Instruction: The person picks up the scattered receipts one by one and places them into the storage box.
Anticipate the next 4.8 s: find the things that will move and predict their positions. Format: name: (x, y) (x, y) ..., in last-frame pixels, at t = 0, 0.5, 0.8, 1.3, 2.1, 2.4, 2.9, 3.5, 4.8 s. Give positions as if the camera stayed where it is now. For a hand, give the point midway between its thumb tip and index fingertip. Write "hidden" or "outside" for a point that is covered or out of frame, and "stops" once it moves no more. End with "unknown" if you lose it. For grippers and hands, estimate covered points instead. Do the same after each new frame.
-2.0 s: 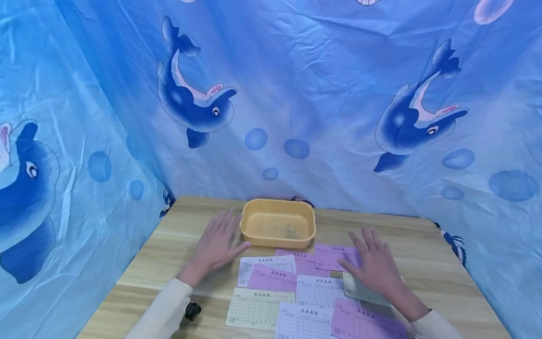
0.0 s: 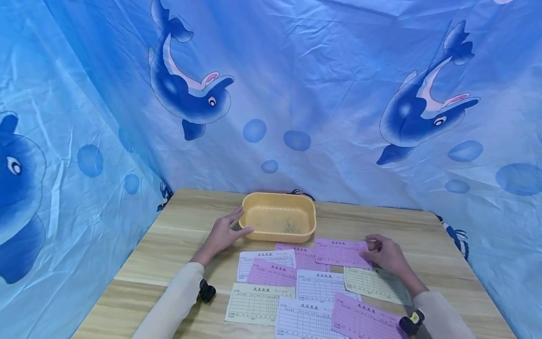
pink paper receipt: (343, 252) (344, 251) (345, 250) (346, 245) (355, 229) (352, 222) (337, 212) (316, 204) (275, 208)
right hand: (362, 249) (363, 246) (364, 247) (367, 245) (377, 228) (373, 220) (357, 211) (335, 204) (292, 206)

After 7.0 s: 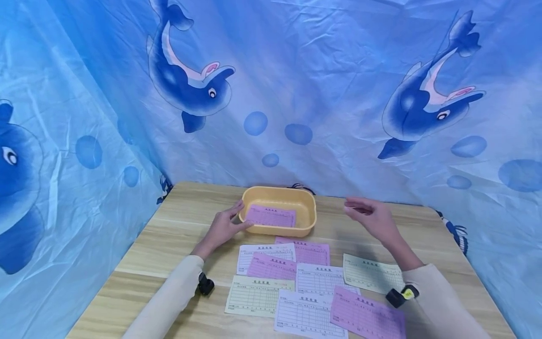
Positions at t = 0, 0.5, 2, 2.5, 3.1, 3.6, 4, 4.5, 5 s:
pale yellow paper receipt: (373, 275) (373, 275) (375, 272) (376, 272) (375, 271) (371, 256) (367, 248) (362, 232) (345, 219)
right hand: (343, 205) (387, 230) (397, 269) (399, 271) (397, 267) (396, 255) (394, 246) (386, 233) (369, 218)

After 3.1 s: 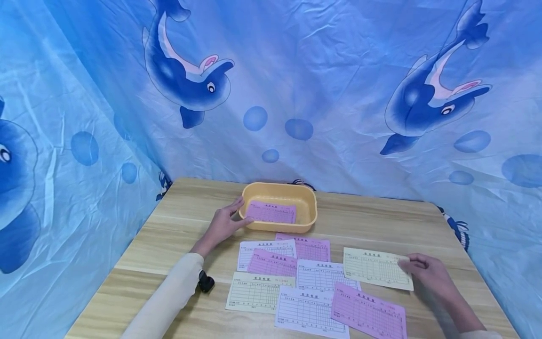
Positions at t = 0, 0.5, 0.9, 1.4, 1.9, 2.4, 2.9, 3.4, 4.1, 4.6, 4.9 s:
pale yellow paper receipt: (378, 269) (374, 255) (369, 246) (364, 231) (347, 217) (328, 205) (305, 197) (285, 194) (272, 203) (270, 211) (271, 213)
right hand: (398, 264) (397, 252) (395, 242) (388, 230) (370, 215) (350, 200) (324, 191) (303, 190) (287, 195) (283, 199) (289, 195)

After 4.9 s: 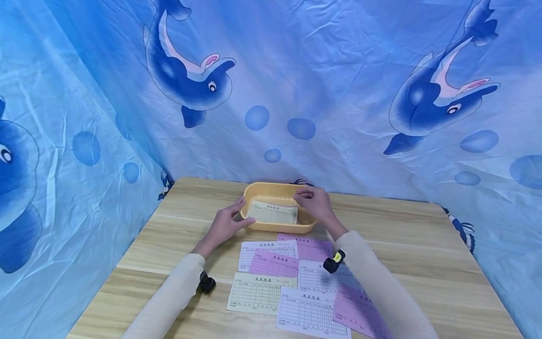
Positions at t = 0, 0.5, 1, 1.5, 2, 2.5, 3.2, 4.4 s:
pink paper receipt: (358, 314) (358, 314) (358, 314) (358, 314) (358, 314) (358, 314) (377, 315) (377, 312)
right hand: (291, 196) (308, 196) (339, 212) (369, 245) (383, 273) (390, 295) (392, 308) (393, 314)

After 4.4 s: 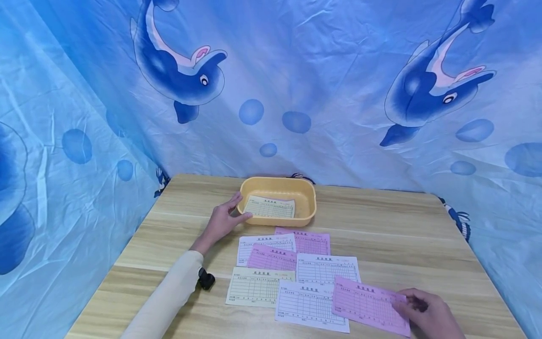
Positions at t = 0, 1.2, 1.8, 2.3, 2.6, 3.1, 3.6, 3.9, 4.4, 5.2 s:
pink paper receipt: (371, 305) (352, 260) (335, 229) (316, 209) (309, 200) (292, 192) (278, 193) (273, 195) (271, 202) (270, 207)
right hand: (390, 303) (371, 255) (356, 224) (335, 204) (325, 194) (306, 184) (292, 184) (286, 187) (282, 191) (292, 184)

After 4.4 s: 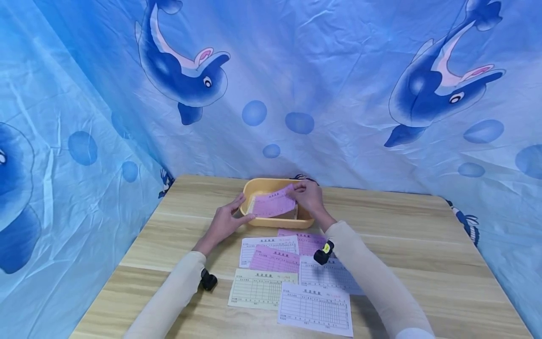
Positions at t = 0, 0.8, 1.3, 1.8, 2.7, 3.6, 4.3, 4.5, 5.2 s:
right hand: (285, 193) (295, 185) (318, 197) (336, 229) (344, 281) (337, 297) (338, 300) (338, 300) (341, 294)

